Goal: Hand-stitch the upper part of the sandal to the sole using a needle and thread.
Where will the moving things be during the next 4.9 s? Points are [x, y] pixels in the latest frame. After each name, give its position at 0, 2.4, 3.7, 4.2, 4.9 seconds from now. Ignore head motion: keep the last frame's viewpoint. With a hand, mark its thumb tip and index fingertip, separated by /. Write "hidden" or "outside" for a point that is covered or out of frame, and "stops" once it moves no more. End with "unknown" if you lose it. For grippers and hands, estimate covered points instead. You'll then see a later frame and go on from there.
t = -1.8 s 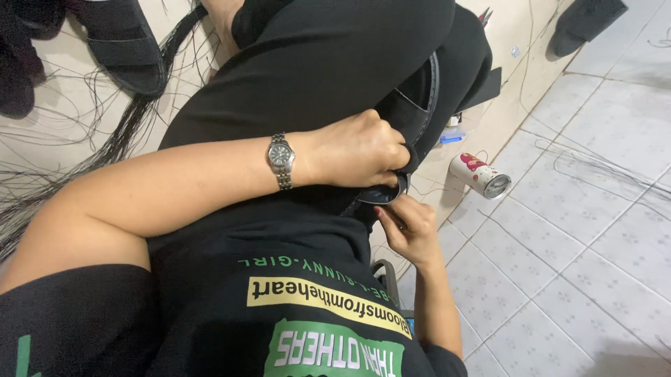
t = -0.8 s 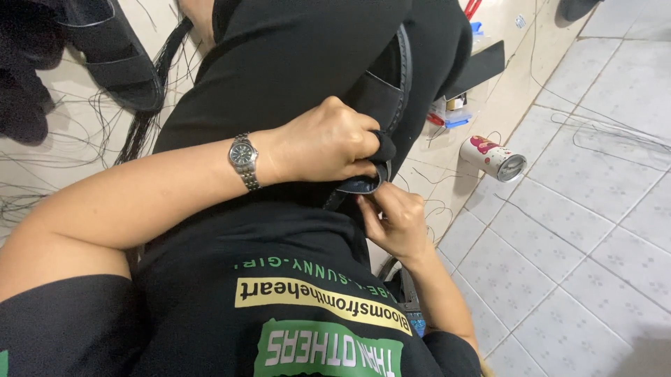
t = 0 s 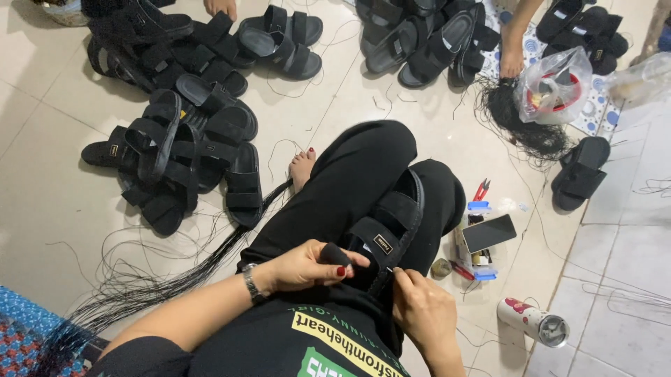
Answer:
wooden-handled stitching awl: [396, 274] [416, 312] [411, 293] [412, 290] [402, 286]
left hand: [345, 272]/[354, 274] [327, 269]/[316, 261] [332, 217]/[338, 185] [383, 254]/[372, 253] [358, 259]/[372, 237]
right hand: [396, 281]/[396, 273] [405, 302]/[411, 283] [405, 302]/[395, 275] [409, 301]/[392, 276] [408, 301]/[398, 278]

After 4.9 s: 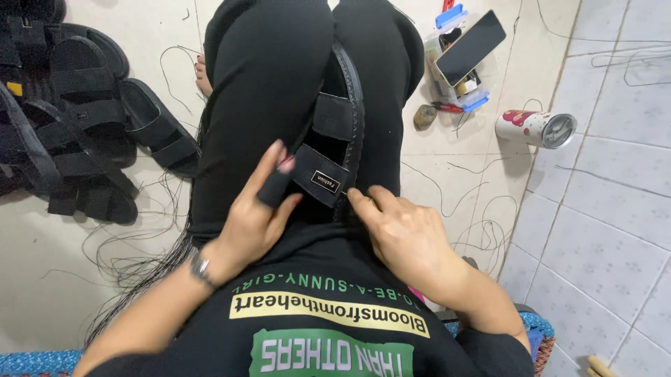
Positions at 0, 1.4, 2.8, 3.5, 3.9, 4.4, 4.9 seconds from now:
black two-strap sandal: [333, 138] [330, 133] [328, 139] [325, 136] [329, 138] [328, 136] [355, 119]
wooden-handled stitching awl: [359, 199] [394, 212] [438, 192] [360, 203] [381, 192] [379, 194] hidden
black stitching thread: hidden [359, 207] [374, 185] [334, 191] [240, 178] hidden hidden
left hand: [294, 194]/[296, 161] [289, 198]/[288, 183] [286, 215]/[262, 207] [266, 233]/[239, 247] [185, 160]/[154, 175] [301, 184]/[284, 186] [360, 164]/[342, 158]
right hand: [370, 214]/[352, 191] [366, 215]/[381, 191] [457, 197]/[457, 178] [340, 191]/[340, 198] [383, 204]/[374, 176] [375, 204]/[348, 187] [391, 209]/[371, 189]

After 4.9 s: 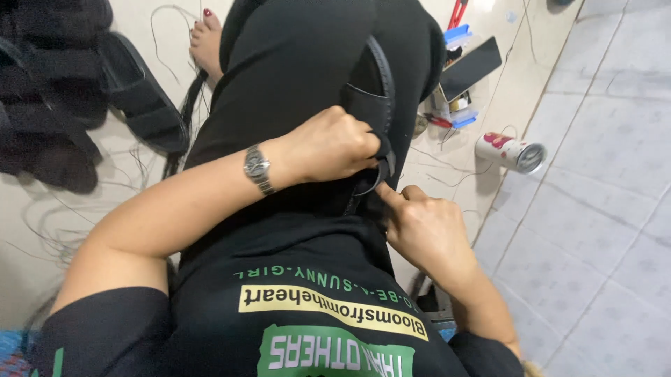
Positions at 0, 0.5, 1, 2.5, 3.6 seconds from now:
black two-strap sandal: [371, 115] [393, 101] [391, 102] [373, 107] [346, 127]
left hand: [375, 162]/[358, 153] [382, 150]/[376, 144] [382, 148]/[373, 141] [378, 164]/[352, 153] [325, 191]/[321, 186]
right hand: [399, 210]/[379, 187] [392, 193]/[378, 185] [385, 189]/[373, 179] [374, 195]/[371, 187] [375, 191]/[367, 185]

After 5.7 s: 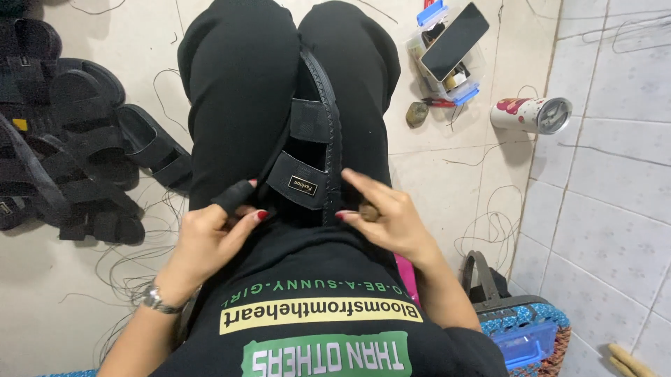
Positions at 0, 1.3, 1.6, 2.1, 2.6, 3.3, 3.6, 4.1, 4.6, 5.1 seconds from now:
black two-strap sandal: [312, 139] [306, 143] [335, 117] [364, 126] [297, 134] [303, 130] [300, 133] [302, 133] [311, 126] [318, 125]
wooden-handled stitching awl: [366, 212] [372, 169] [387, 125] [361, 136] [330, 149] [329, 152] [350, 185] [356, 185] [361, 189] [350, 190]
left hand: [258, 217]/[255, 186] [191, 221]/[175, 224] [269, 206]/[246, 159] [335, 233]/[326, 166] [215, 210]/[216, 178] [293, 194]/[289, 191] [288, 191]/[282, 194] [274, 184]/[280, 193] [315, 164]/[298, 179] [328, 150]/[319, 165]
right hand: [355, 212]/[354, 184] [342, 166]/[348, 136] [368, 124]/[382, 78] [400, 114]/[418, 67] [323, 142]/[327, 81] [314, 148]/[320, 89] [359, 198]/[333, 171] [353, 197]/[325, 183] [368, 206]/[342, 183] [366, 205]/[351, 186]

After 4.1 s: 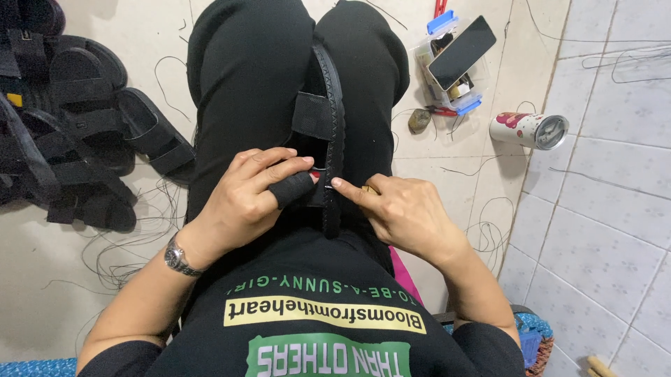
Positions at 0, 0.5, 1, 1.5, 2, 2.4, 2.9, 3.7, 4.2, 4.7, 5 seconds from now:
black two-strap sandal: [318, 134] [327, 128] [332, 127] [323, 139] [323, 141] [321, 149] [323, 146] [320, 146] stops
wooden-handled stitching awl: [366, 190] [371, 193] [360, 193] [349, 193] [338, 193] [379, 213] [362, 201] [389, 218] [378, 243] [644, 247] [522, 192]
black stitching thread: hidden hidden hidden hidden hidden [287, 207] [282, 205] [274, 202] [345, 222] [463, 208] [421, 181]
left hand: [286, 182]/[291, 192] [329, 166]/[310, 179] [341, 153]/[330, 166] [272, 233]/[273, 221] [295, 206]/[291, 199] [284, 213]/[280, 203] [283, 201]/[280, 197] [261, 209]/[257, 193] [264, 208]/[261, 195] [134, 201]/[115, 207] [279, 233]/[261, 232]
right hand: [362, 201]/[336, 185] [377, 211]/[352, 186] [374, 209]/[359, 189] [359, 206]/[339, 191] [349, 203]/[346, 201] [399, 224]/[376, 204] [371, 218]/[347, 195] [394, 225]/[388, 211] [371, 241]/[360, 231] outside [549, 202]/[556, 187]

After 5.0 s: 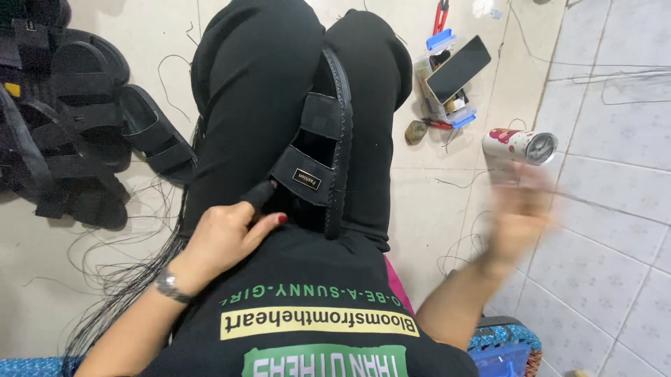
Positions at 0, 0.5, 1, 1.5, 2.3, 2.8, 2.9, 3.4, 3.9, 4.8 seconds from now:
black two-strap sandal: [320, 141] [322, 139] [324, 139] [327, 135] [339, 118] [354, 99] [355, 98] [357, 100] [355, 101] [341, 103]
wooden-handled stitching awl: [519, 194] [364, 200] [365, 189] [374, 184] hidden hidden hidden hidden hidden hidden
black stitching thread: [419, 180] [336, 191] [250, 175] hidden hidden hidden hidden hidden hidden hidden
left hand: [278, 225]/[259, 223] [263, 232]/[232, 247] [190, 168]/[157, 129] [322, 212]/[311, 156] [327, 169]/[316, 164] [358, 145]/[349, 139] [358, 144]/[349, 139] [358, 144]/[351, 140] [360, 150]/[349, 144] [352, 161]/[340, 150]
right hand: [545, 204]/[552, 189] [341, 190]/[343, 196] [380, 196]/[359, 174] [375, 197]/[346, 179] [382, 195]/[364, 178] [383, 184]/[372, 177] [382, 184]/[370, 177] [373, 180]/[361, 175] [372, 184]/[362, 179] [371, 180]/[373, 171]

